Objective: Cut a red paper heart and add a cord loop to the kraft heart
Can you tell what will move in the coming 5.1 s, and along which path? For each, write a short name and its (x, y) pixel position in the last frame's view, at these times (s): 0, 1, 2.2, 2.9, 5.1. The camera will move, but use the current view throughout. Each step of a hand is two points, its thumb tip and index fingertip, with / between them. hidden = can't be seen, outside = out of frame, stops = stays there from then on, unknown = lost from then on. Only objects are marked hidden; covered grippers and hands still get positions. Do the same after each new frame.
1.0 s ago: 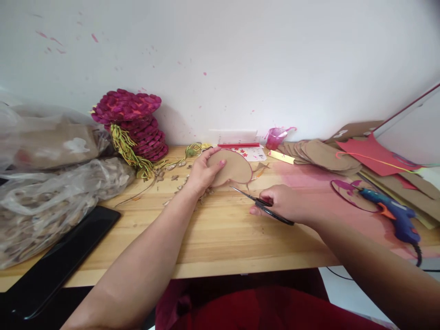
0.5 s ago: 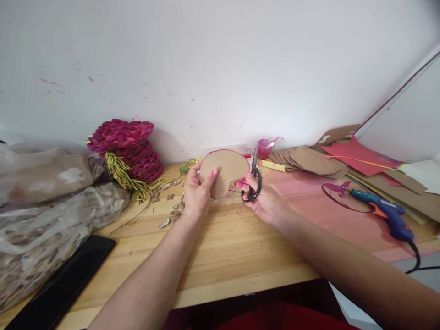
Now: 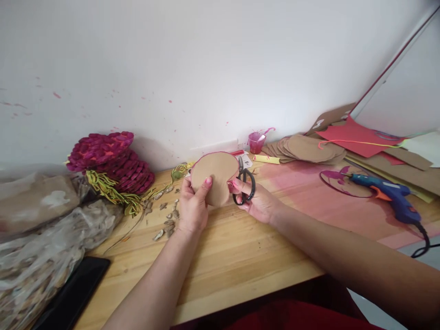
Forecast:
kraft cardboard heart: (215, 176) (223, 180) (224, 192) (238, 202) (263, 253)
black-handled scissors: (243, 177) (251, 176) (255, 167) (263, 158) hidden
left hand: (211, 178)/(199, 175) (219, 182)/(207, 177) (205, 174)/(201, 186) (224, 191)/(217, 191) outside
right hand: (233, 180)/(233, 185) (235, 188)/(237, 187) (237, 180)/(241, 181) (249, 164)/(254, 167) unknown

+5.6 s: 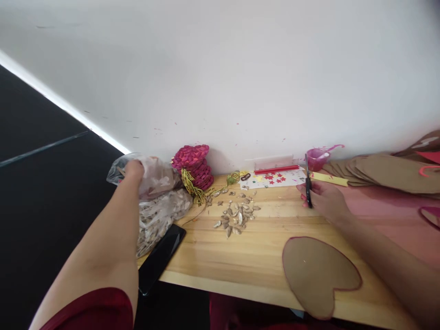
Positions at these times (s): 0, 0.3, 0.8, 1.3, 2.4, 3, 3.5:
kraft cardboard heart: (318, 273) (318, 273) (318, 273) (316, 295) (290, 197) (283, 198) (293, 223)
black-handled scissors: (308, 184) (308, 183) (307, 183) (302, 184) (322, 191) (340, 196) (340, 196)
right hand: (293, 185)/(304, 190) (293, 184)/(301, 189) (294, 186)/(297, 190) (292, 188)/(295, 192) (324, 188)/(325, 187) (310, 177)/(307, 191) outside

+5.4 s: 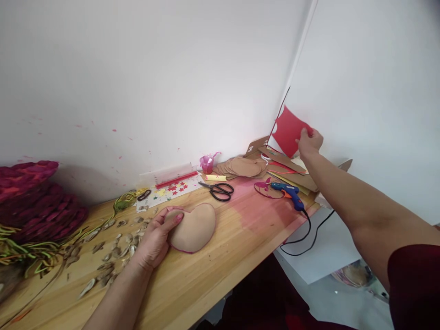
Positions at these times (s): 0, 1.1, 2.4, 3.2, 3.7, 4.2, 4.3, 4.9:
kraft cardboard heart: (190, 227) (194, 218) (186, 213) (196, 189) (199, 186) (184, 208) (184, 208) (163, 201)
red paper sheet with scalloped edge: (290, 132) (169, 204) (180, 219) (175, 214) (176, 212) (175, 206) (175, 205) (159, 196)
left hand: (184, 214)/(180, 212) (178, 211)/(182, 206) (181, 211)/(186, 205) (166, 204)/(174, 200) (166, 205)/(175, 198) (160, 204)/(180, 197) (162, 204)/(180, 197) (158, 206)/(151, 194)
right hand: (303, 127)/(298, 128) (203, 231)/(201, 230) (191, 196)/(195, 199) (203, 183)/(204, 179) (208, 179)/(206, 175) (192, 196)/(194, 196) (192, 196)/(194, 196) (193, 194)/(201, 219)

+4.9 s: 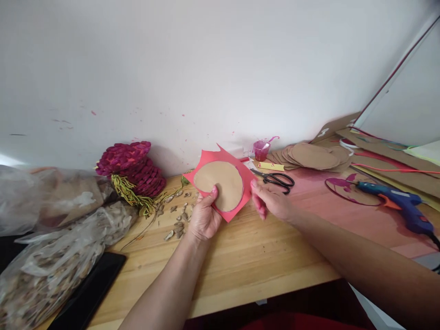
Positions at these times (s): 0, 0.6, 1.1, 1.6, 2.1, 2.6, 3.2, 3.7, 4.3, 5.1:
kraft cardboard heart: (220, 183) (228, 189) (233, 189) (235, 191) (236, 192) (234, 191) (240, 188) (242, 188) (245, 191) (250, 205)
red paper sheet with scalloped edge: (224, 179) (246, 177) (248, 179) (247, 176) (247, 176) (240, 186) (246, 181) (247, 182) (247, 184) (245, 192)
left hand: (216, 187)/(210, 175) (229, 193)/(223, 179) (222, 188)/(222, 178) (226, 191)/(223, 179) (228, 193)/(223, 178) (228, 192)/(221, 177) (210, 184)/(221, 181) (214, 185)/(221, 183) (196, 180)/(220, 177) (234, 197)/(233, 188)
right hand: (251, 181)/(257, 208) (249, 185)/(249, 173) (252, 181)/(251, 169) (255, 175)/(250, 167) (255, 176)/(251, 166) (249, 182)/(244, 172) (253, 179)/(253, 170) (255, 178)/(255, 174) (255, 177)/(254, 172) (250, 185)/(246, 180)

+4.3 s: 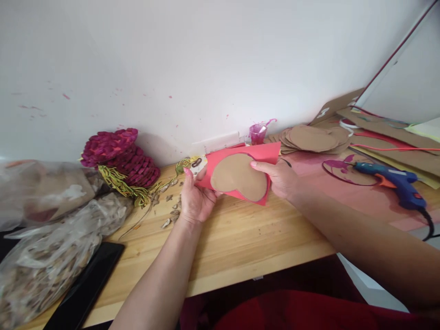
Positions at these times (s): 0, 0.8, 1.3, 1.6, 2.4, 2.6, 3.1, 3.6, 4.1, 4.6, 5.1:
kraft cardboard heart: (240, 176) (245, 190) (246, 194) (246, 197) (242, 189) (242, 191) (238, 185) (238, 188) (239, 189) (239, 182) (237, 183)
red paper sheet with scalloped edge: (242, 169) (240, 177) (244, 166) (241, 172) (229, 168) (231, 173) (235, 180) (237, 183) (238, 184) (238, 170) (237, 180)
left hand: (188, 167)/(213, 163) (228, 182)/(227, 173) (230, 185)/(228, 171) (230, 187)/(229, 172) (227, 182)/(220, 168) (223, 177)/(221, 170) (208, 171)/(222, 170) (211, 171)/(226, 171) (220, 174)/(228, 171) (225, 182)/(223, 168) (226, 182)/(222, 166)
right hand: (250, 161)/(249, 155) (245, 169)/(241, 164) (256, 162)/(247, 153) (255, 158)/(248, 157) (246, 168)/(253, 173) (243, 179)/(252, 183) (244, 174)/(253, 180) (244, 178)/(257, 182) (244, 177)/(256, 183) (262, 142)/(251, 153) (249, 166)/(237, 166)

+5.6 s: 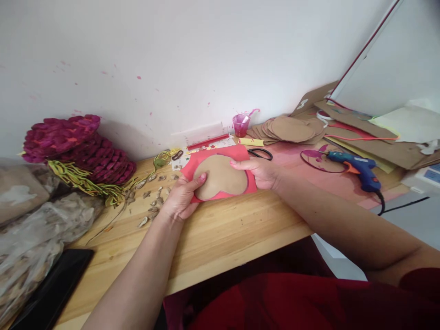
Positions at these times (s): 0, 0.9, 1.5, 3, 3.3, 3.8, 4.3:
kraft cardboard heart: (221, 176) (224, 169) (224, 169) (224, 168) (224, 169) (224, 168) (223, 161)
red paper sheet with scalloped edge: (221, 172) (224, 166) (223, 166) (224, 164) (224, 164) (224, 164) (223, 159)
left hand: (210, 175)/(204, 158) (199, 168)/(203, 162) (201, 169)/(203, 160) (202, 168)/(207, 166) (202, 168)/(206, 166) (203, 168)/(207, 166) (201, 164)/(207, 168)
right hand: (229, 162)/(217, 158) (234, 160)/(225, 152) (232, 160)/(223, 154) (232, 156)/(224, 152) (232, 156)/(223, 151) (232, 156)/(224, 152) (234, 152)/(225, 147)

